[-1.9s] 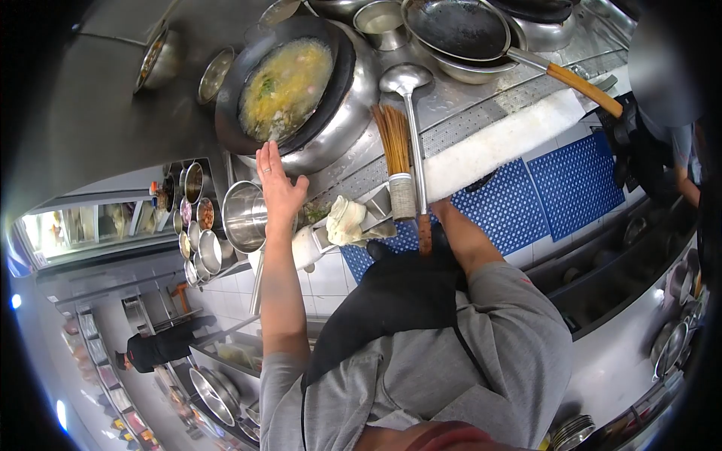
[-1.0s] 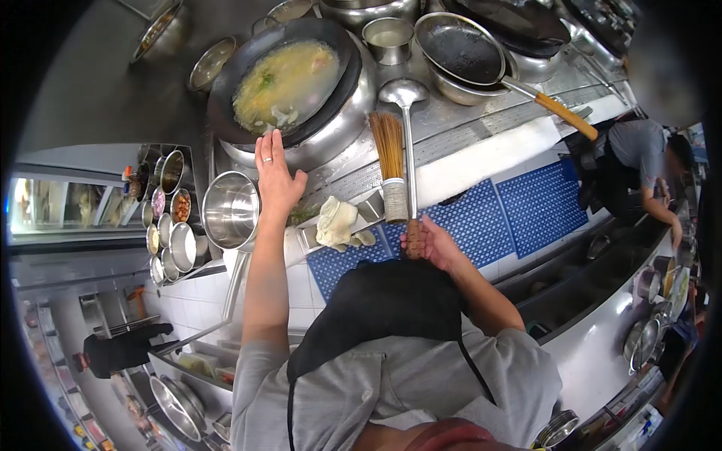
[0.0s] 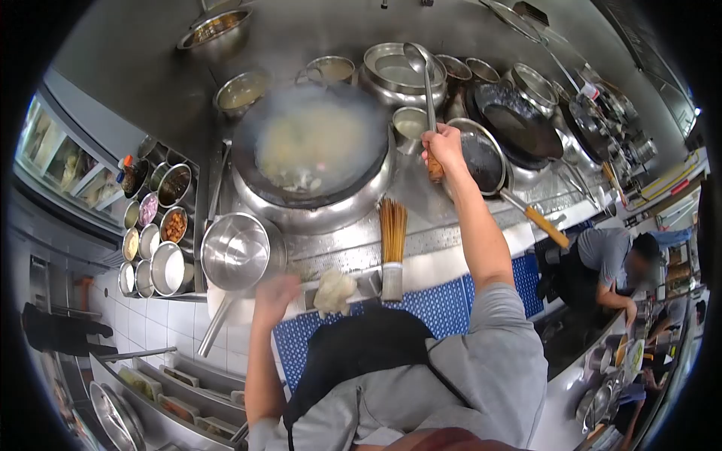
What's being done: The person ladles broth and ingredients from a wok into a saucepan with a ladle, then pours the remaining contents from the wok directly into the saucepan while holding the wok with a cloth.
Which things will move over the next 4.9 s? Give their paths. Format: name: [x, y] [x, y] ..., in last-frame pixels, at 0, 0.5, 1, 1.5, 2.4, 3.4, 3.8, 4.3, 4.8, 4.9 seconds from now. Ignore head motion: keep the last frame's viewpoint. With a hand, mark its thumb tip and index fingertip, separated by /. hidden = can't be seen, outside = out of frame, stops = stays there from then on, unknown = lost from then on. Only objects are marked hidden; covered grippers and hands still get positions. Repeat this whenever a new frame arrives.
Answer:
steel ladle with wooden handle: [430, 107] [400, 36] [420, 75] [410, 85] [433, 130] [438, 127] [447, 124] [402, 143] [333, 147] [328, 144]
left hand: [293, 289]/[294, 279] [304, 375]/[302, 370] [304, 370]/[303, 365] [310, 378]/[306, 374] [296, 356]/[300, 352] [290, 362]/[295, 355] [300, 361]/[299, 355] [298, 363]/[299, 359] stops
right hand: [426, 135]/[425, 138] [400, 42]/[398, 44] [423, 95]/[424, 97] [411, 81]/[409, 82] [427, 165]/[435, 152] [432, 161]/[433, 151] [443, 158]/[443, 150] [401, 194]/[403, 179] [345, 180]/[348, 182] [343, 178]/[345, 179]

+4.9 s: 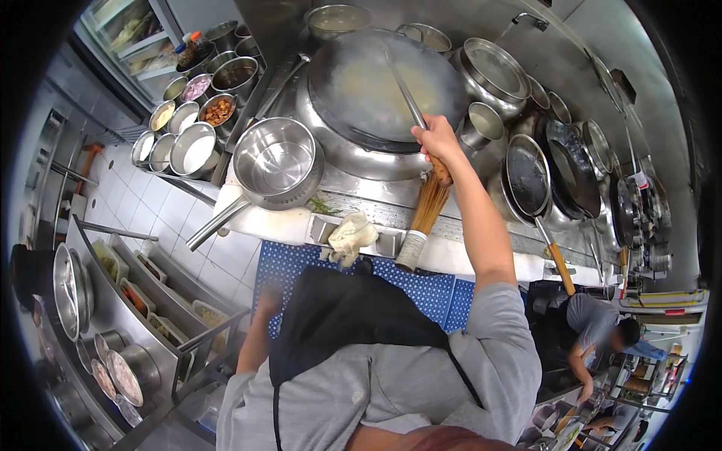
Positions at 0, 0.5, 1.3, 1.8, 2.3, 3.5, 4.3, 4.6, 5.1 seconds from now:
steel ladle with wooden handle: [408, 98] [434, 136] [437, 126] [405, 106] [422, 136] [417, 109] [456, 130] [441, 123] [414, 134]
right hand: [416, 131]/[417, 133] [457, 179]/[453, 161] [446, 166]/[443, 159] [413, 124]/[411, 126] [438, 176]/[433, 170] [423, 147]/[422, 141] [458, 174]/[456, 164] [444, 164]/[441, 154] [430, 176]/[425, 170]

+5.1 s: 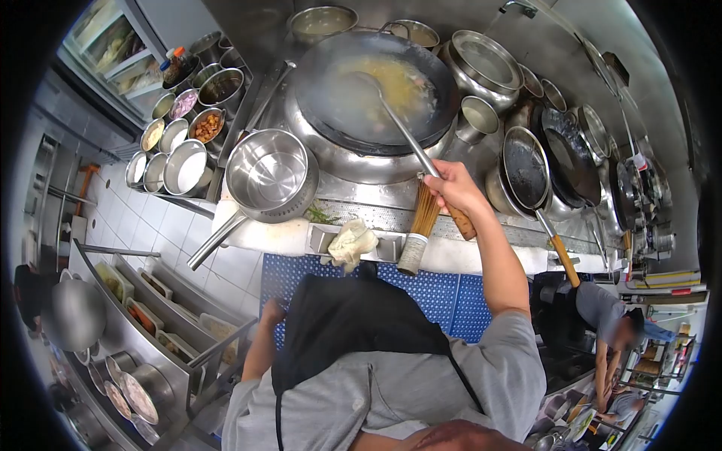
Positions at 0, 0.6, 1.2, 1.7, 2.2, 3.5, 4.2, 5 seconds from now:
steel ladle with wooden handle: [407, 138] [446, 126] [405, 125] [400, 129] [394, 141] [413, 147] [317, 209] [356, 164]
left hand: [283, 311]/[286, 303] [280, 301]/[286, 295] [288, 315]/[288, 315] [285, 302]/[286, 299] [286, 302]/[285, 299] [289, 311]/[290, 308] [282, 312]/[284, 307] [245, 212]/[236, 204]
right hand: [426, 180]/[421, 173] [451, 166]/[449, 164] [418, 132]/[403, 134] [413, 156]/[408, 159] [412, 180]/[405, 170] [448, 158]/[415, 159] [376, 232]/[338, 237] [382, 228]/[382, 201]

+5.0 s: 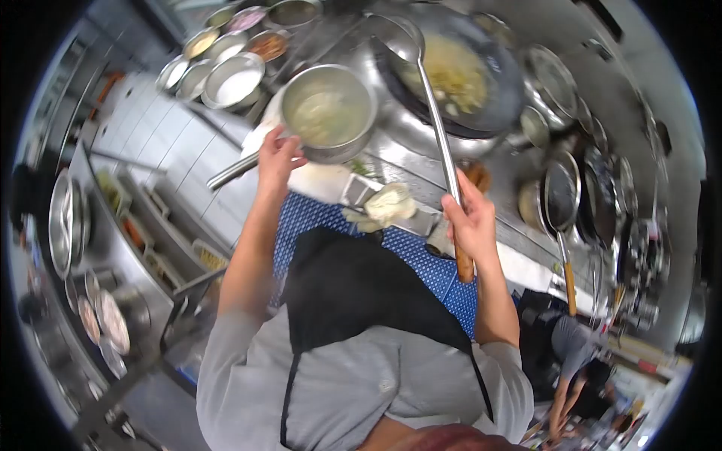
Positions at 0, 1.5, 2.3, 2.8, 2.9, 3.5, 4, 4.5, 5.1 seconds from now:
steel ladle with wooden handle: [439, 130] [490, 134] [408, 139] [502, 123] [493, 119] [478, 117] [450, 139] [396, 149] [505, 109]
crumpled off-white cloth: [389, 204] [389, 204] [389, 204] [389, 204] [389, 204] [389, 204] [395, 203] [371, 205] [338, 209]
left hand: [296, 141]/[284, 131] [293, 260]/[292, 262] [280, 267]/[280, 267] [286, 249]/[284, 254] [287, 252]/[285, 257] [284, 260]/[283, 260] [384, 216]/[379, 199] [404, 217]/[406, 199] [348, 201]/[365, 185]
right hand: [447, 199]/[451, 174] [524, 168]/[492, 154] [431, 214]/[433, 182] [489, 146]/[487, 150] [485, 140]/[481, 143] [501, 137]/[478, 130] [499, 180]/[459, 167] [421, 213]/[410, 191] [500, 137]/[497, 137]

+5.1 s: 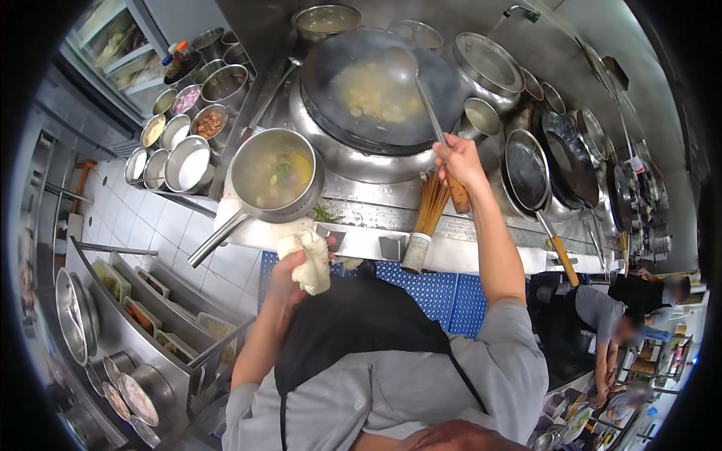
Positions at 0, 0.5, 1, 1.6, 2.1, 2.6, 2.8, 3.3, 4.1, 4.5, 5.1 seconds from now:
steel ladle with wooden handle: [432, 116] [415, 129] [406, 150] [348, 186] [336, 183] [440, 140] [445, 141] [456, 158] [484, 212] [479, 237] [482, 254]
large black wok: [382, 88] [382, 88] [382, 88] [382, 88] [382, 88] [382, 88] [383, 94] [385, 91] [398, 119] [398, 130] [392, 131]
crumpled off-white cloth: [307, 259] [292, 271] [298, 269] [305, 274] [298, 263] [360, 144] [369, 151] [371, 149] [377, 199] [370, 224] [368, 240]
left hand: [302, 255]/[320, 234] [287, 260]/[305, 255] [290, 259]/[306, 252] [299, 271]/[303, 256] [298, 251]/[304, 237] [365, 125]/[370, 130] [375, 131]/[379, 133] [376, 136]/[377, 133] [368, 193]/[371, 193] [357, 222]/[360, 220] [348, 241]/[351, 241]
right hand: [435, 145]/[433, 146] [434, 143]/[423, 147] [439, 161]/[410, 162] [407, 213]/[366, 215] [375, 246]/[376, 213] [447, 211]/[452, 184] [452, 207]/[456, 183] [453, 220]/[460, 197] [466, 282]/[482, 258] [461, 310]/[479, 283] [458, 334]/[480, 305]

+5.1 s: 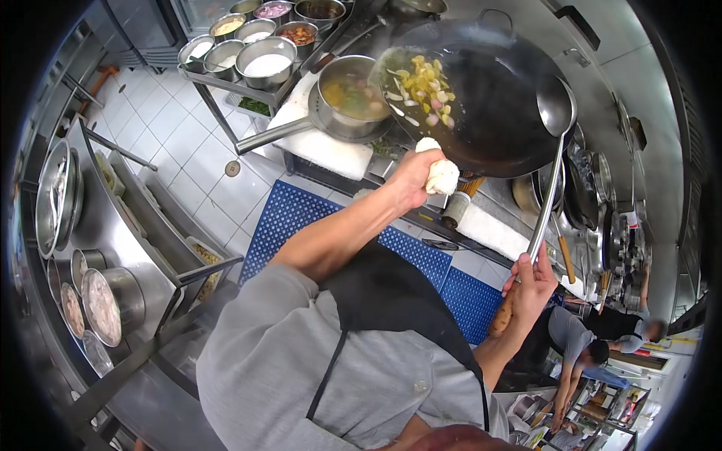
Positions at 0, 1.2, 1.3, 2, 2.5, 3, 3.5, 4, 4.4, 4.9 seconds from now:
steel ladle with wooden handle: [551, 189] [558, 171] [558, 166] [562, 150] [569, 157] [570, 121] [571, 109] [510, 114] [482, 116] [483, 115]
large black wok: [474, 98] [479, 82] [483, 79] [502, 70] [478, 71] [462, 74] [450, 71] stops
crumpled off-white cloth: [440, 173] [439, 169] [438, 168] [443, 160] [451, 131] [453, 111] [442, 105] [439, 166] [432, 185] [431, 189]
left hand: [444, 156]/[446, 157] [445, 151]/[446, 153] [445, 150]/[446, 152] [457, 147]/[458, 148] [458, 120]/[459, 121] [458, 102]/[458, 105] [445, 91]/[448, 96] [444, 151]/[444, 155] [423, 195]/[429, 169] [420, 199]/[439, 172]
right hand: [526, 253]/[537, 237] [521, 249]/[540, 228] [519, 248]/[540, 227] [513, 235]/[543, 214] [540, 205]/[550, 193] [561, 127]/[560, 132] [576, 110]/[571, 106] [526, 125]/[509, 121] [481, 135]/[486, 132] [438, 240]/[443, 236]

